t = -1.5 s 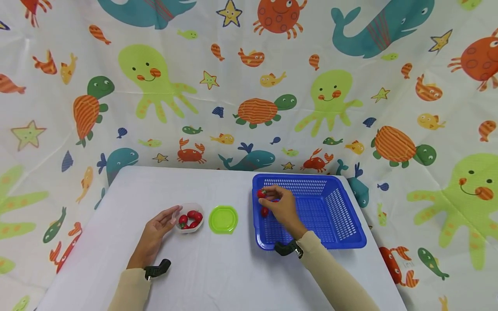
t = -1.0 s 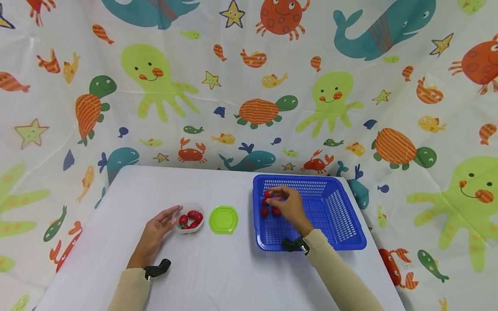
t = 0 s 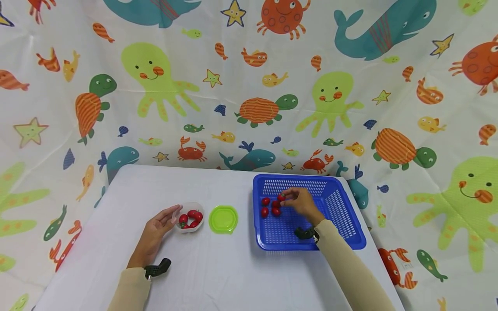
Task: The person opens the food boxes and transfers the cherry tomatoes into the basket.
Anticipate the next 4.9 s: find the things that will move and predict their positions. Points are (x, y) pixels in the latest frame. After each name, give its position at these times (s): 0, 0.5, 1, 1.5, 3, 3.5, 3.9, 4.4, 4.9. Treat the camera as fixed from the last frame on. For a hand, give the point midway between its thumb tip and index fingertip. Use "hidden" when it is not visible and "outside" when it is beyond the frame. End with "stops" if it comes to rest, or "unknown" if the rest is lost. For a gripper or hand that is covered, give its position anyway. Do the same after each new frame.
right hand: (278, 200) (280, 203) (280, 206) (284, 202) (232, 198) (219, 201) (207, 206) (196, 213) (186, 214)

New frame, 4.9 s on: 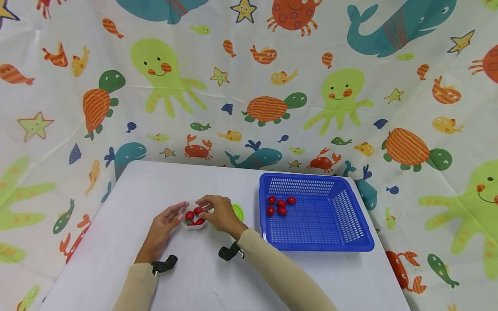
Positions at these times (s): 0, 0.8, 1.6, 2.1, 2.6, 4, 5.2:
red cherry tomato: (204, 213) (204, 213) (204, 213) (197, 213) (195, 212) (226, 193) (278, 192)
right hand: (192, 210) (188, 212) (189, 210) (185, 216) (186, 214) (221, 192) (276, 194)

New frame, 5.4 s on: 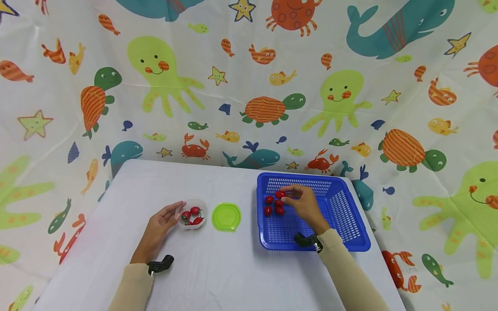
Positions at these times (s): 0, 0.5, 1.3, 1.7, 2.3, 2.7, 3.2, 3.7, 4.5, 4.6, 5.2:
red cherry tomato: (279, 194) (287, 198) (289, 203) (290, 207) (294, 212) (296, 222) stops
right hand: (278, 195) (284, 199) (286, 205) (286, 207) (292, 205) (288, 196) (270, 192) (251, 196) (217, 199) (214, 201) (197, 206)

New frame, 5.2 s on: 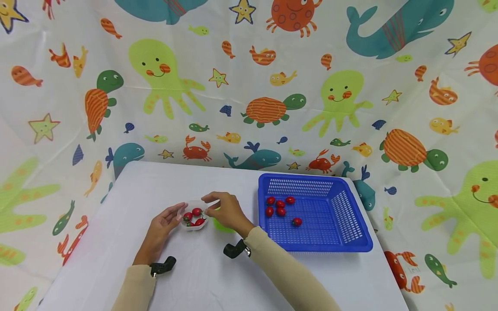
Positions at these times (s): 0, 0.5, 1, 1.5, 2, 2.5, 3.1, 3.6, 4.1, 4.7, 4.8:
red cherry tomato: (188, 217) (188, 217) (188, 217) (188, 217) (186, 216) (186, 216) (191, 214) (197, 211) (209, 203) (219, 199) (221, 198)
right hand: (198, 206) (191, 209) (185, 213) (182, 215) (179, 219) (177, 220) (184, 215) (193, 210) (202, 205) (213, 199) (215, 199)

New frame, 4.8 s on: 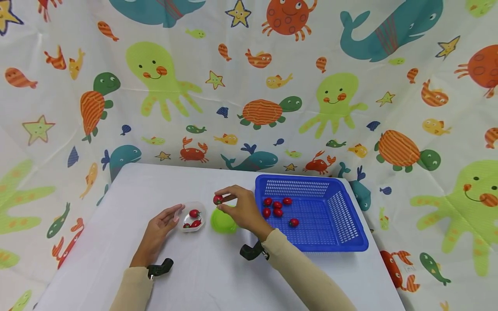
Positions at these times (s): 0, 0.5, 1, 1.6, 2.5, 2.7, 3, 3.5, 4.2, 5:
red cherry tomato: (218, 200) (229, 195) (253, 189) (274, 188) (296, 192) (298, 193) (298, 195) (298, 199) (295, 204) (294, 208)
right hand: (211, 200) (224, 196) (248, 191) (270, 189) (292, 193) (294, 195) (295, 196) (294, 201) (292, 207) (290, 194)

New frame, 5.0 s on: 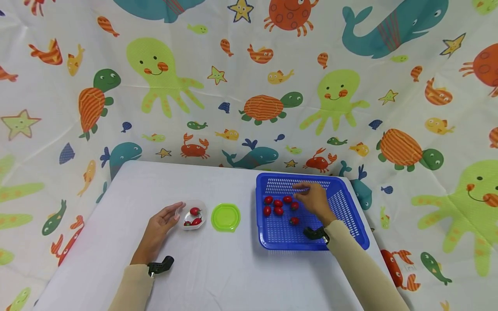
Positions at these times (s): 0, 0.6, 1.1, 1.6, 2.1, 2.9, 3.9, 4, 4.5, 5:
red cherry tomato: (195, 211) (195, 211) (195, 211) (195, 211) (195, 211) (195, 211) (186, 217) (186, 217) (184, 214) (187, 210)
right hand: (290, 192) (265, 186) (243, 190) (225, 193) (207, 198) (189, 208) (179, 214) (178, 214) (175, 216) (180, 211)

